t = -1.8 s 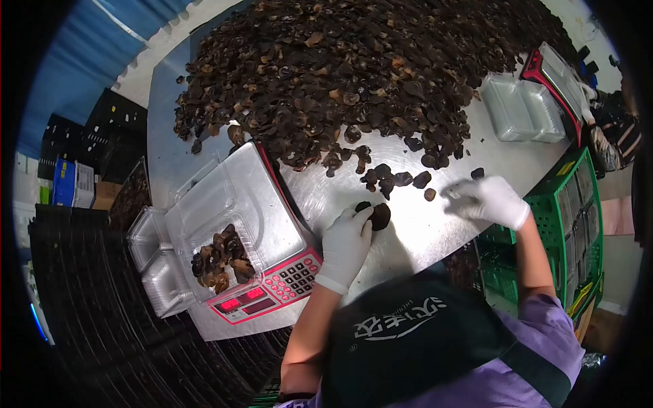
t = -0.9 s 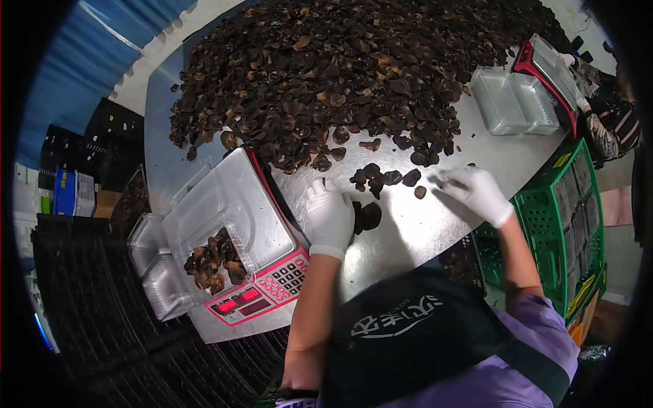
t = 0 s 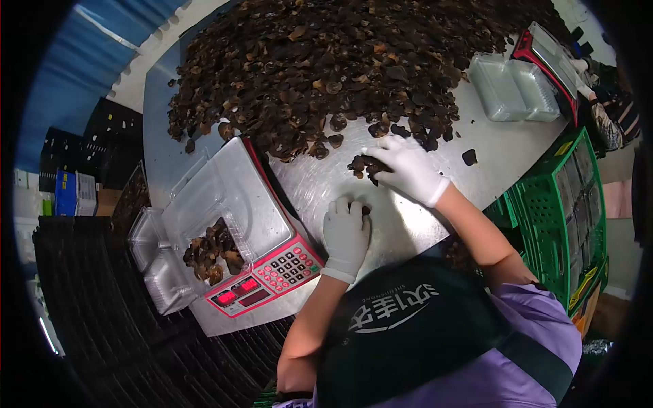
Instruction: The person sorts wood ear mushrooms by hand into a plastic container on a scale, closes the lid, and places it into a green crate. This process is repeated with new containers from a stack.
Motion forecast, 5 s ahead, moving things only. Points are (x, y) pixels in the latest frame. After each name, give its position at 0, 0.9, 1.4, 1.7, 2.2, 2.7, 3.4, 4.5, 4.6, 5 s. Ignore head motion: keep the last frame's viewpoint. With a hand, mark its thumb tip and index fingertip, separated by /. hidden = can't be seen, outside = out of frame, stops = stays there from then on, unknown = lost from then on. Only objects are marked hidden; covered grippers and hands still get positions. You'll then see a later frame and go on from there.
handful of dark wood ear mushrooms: (363, 210) (343, 216) (343, 216) (362, 208) (358, 214) (356, 209) (261, 231) (221, 258) stops
left hand: (367, 217)/(361, 200) (403, 188)/(405, 165) (362, 182)/(360, 170) (363, 203)/(358, 193) (356, 222)/(344, 200) (358, 220)/(330, 185) (253, 251)/(230, 228) (365, 249)/(364, 230) (370, 242)/(363, 215) (346, 195)/(339, 185)
right hand: (378, 173)/(372, 157) (423, 166)/(424, 154) (423, 163)/(421, 158) (421, 169)/(423, 166) (416, 182)/(421, 172) (388, 184)/(380, 168) (269, 242)/(234, 229) (401, 161)/(393, 147) (401, 161)/(394, 150) (357, 156)/(358, 144)

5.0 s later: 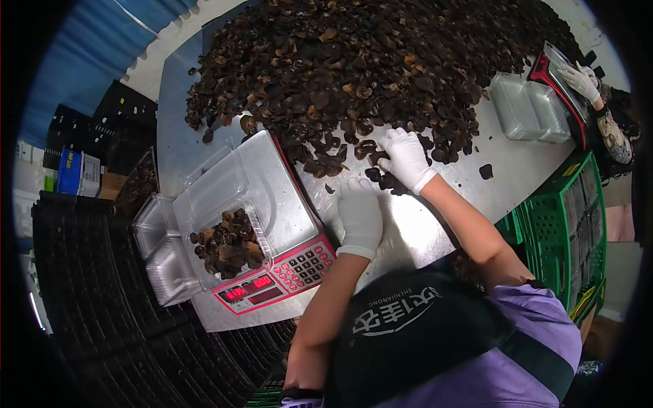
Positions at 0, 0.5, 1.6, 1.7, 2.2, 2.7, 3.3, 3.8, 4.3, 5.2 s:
handful of dark wood ear mushrooms: (386, 181) (386, 181) (386, 181) (386, 181) (423, 186) (222, 242) (236, 253) stops
left hand: (368, 199)/(362, 188) (366, 195)/(363, 187) (395, 192)/(391, 184) (391, 190)/(389, 181) (397, 181)/(393, 172) (206, 252)/(197, 247) (200, 249)/(185, 234) (174, 266)/(165, 252) (183, 303)/(171, 292) (359, 180)/(360, 181)
right hand: (381, 161)/(384, 150) (373, 137)/(358, 128) (436, 167)/(435, 155) (432, 173)/(437, 162) (418, 192)/(421, 186) (229, 253)/(227, 236) (418, 162)/(419, 157) (480, 217)/(473, 197) (319, 171)/(308, 153) (403, 175)/(400, 166)

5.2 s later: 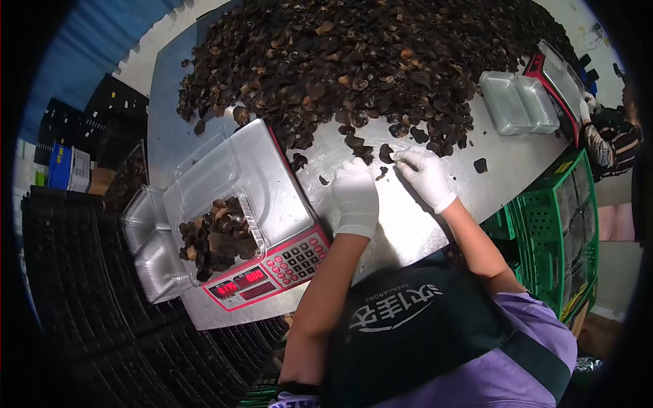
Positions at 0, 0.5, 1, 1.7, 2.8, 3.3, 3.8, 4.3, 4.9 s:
left hand: (354, 172)/(355, 173) (361, 185)/(352, 171) (425, 213)/(428, 198) (364, 179)/(367, 177) (361, 218)/(363, 209) (194, 250)/(184, 239) (187, 266)/(178, 255) (172, 281)/(162, 271) (160, 211)/(157, 203)
right hand: (399, 167)/(396, 158) (479, 260)/(481, 255) (432, 182)/(415, 176) (382, 157)/(383, 144) (358, 138)/(361, 148) (220, 234)/(213, 216) (187, 180)/(188, 182) (229, 170)/(222, 165) (307, 208)/(298, 205)

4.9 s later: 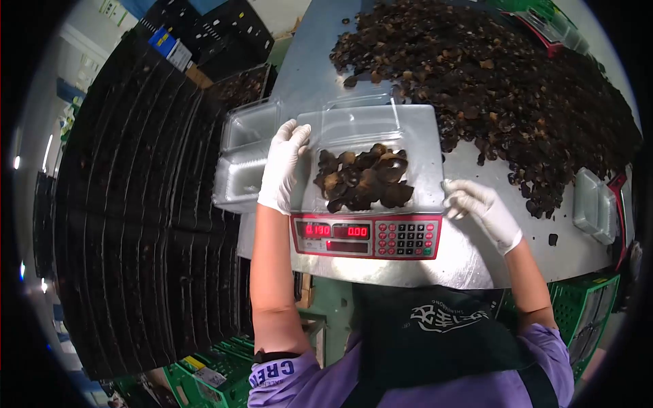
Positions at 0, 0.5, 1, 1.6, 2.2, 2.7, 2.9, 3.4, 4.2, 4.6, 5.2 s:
clear plastic clamshell container: (362, 160) (363, 173) (366, 179) (279, 253) outside (233, 398) hidden hidden hidden hidden hidden
clear plastic clamshell container: (244, 163) (244, 163) (244, 163) (244, 163) (244, 163) (244, 163) (244, 163) (252, 162) (386, 160) stops
heap of dark wood ear mushrooms: hidden hidden hidden hidden hidden hidden hidden (451, 77) (451, 77) (451, 77) (420, 51)
left hand: (303, 125)/(294, 118) (313, 171)/(316, 162) (331, 225)/(323, 199) (254, 333)/(234, 308) outside outside (178, 391)/(168, 388) (249, 205)/(244, 199) (409, 219)/(423, 206) (406, 221)/(382, 189) (386, 32)/(363, 21)
right hand: (458, 196)/(445, 190) (435, 192)/(415, 193) (424, 206)/(421, 197) (344, 286)/(334, 256) (343, 279)/(335, 279) (369, 267)/(361, 264) (370, 283)/(363, 277) (485, 250)/(483, 247) (443, 120)/(446, 109) (491, 164)/(494, 140) (444, 28)/(450, 13)

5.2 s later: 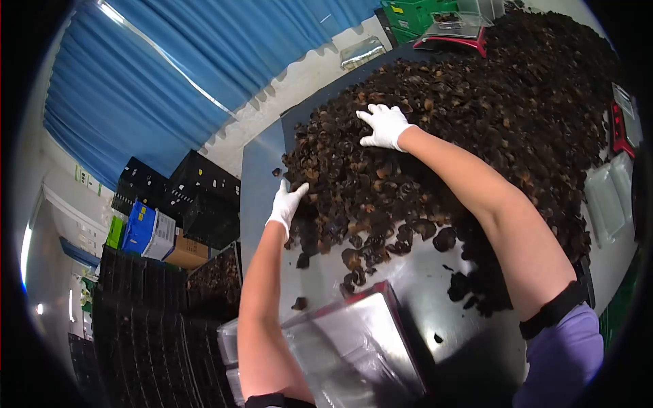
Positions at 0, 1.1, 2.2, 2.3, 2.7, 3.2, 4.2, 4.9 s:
heap of dark wood ear mushrooms: (352, 184) (508, 289) (491, 359) (491, 359) (491, 359) (491, 359) (491, 359) (496, 289)
left hand: (308, 185)/(284, 179) (472, 249)/(459, 242) (480, 387)/(476, 359) (479, 397)/(482, 380) outside/(470, 407) outside/(471, 405) outside/(480, 399) (500, 342)/(469, 326)
right hand: (361, 144)/(359, 113) (498, 256)/(481, 224) (479, 244)/(473, 242) (480, 246)/(473, 240) (465, 260)/(466, 259) (466, 256)/(465, 246) (533, 327)/(535, 324) (513, 340)/(509, 321)

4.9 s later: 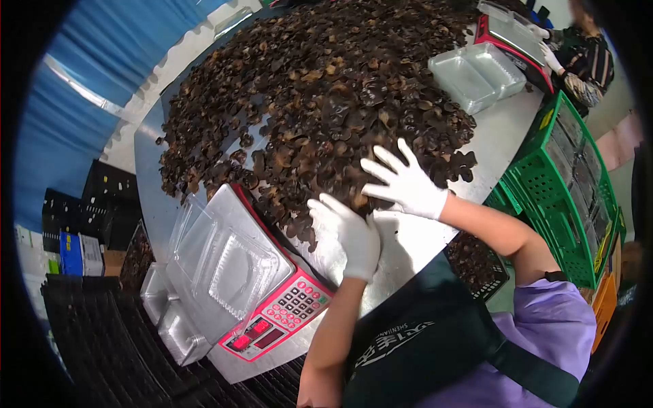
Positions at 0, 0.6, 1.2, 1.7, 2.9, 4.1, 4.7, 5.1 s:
heap of dark wood ear mushrooms: (342, 163) (321, 138) (321, 142) (332, 137) stops
small bunch of wood ear mushrooms: hidden hidden (327, 236) (331, 235) (409, 229) (332, 217) (215, 311) (225, 297)
left hand: (371, 214)/(322, 198) (396, 262)/(366, 227) (374, 300)/(368, 278) (349, 248)/(336, 235) (409, 236)/(406, 220) (315, 222)/(316, 211) (221, 299)/(219, 307) (220, 311)/(214, 301)
right hand: (386, 210)/(366, 188) (324, 213)/(302, 193) (318, 137)/(309, 122) (363, 204)/(357, 198) (464, 217)/(470, 206) (376, 231)/(360, 225) (308, 257)/(305, 255) (300, 197)/(291, 159)

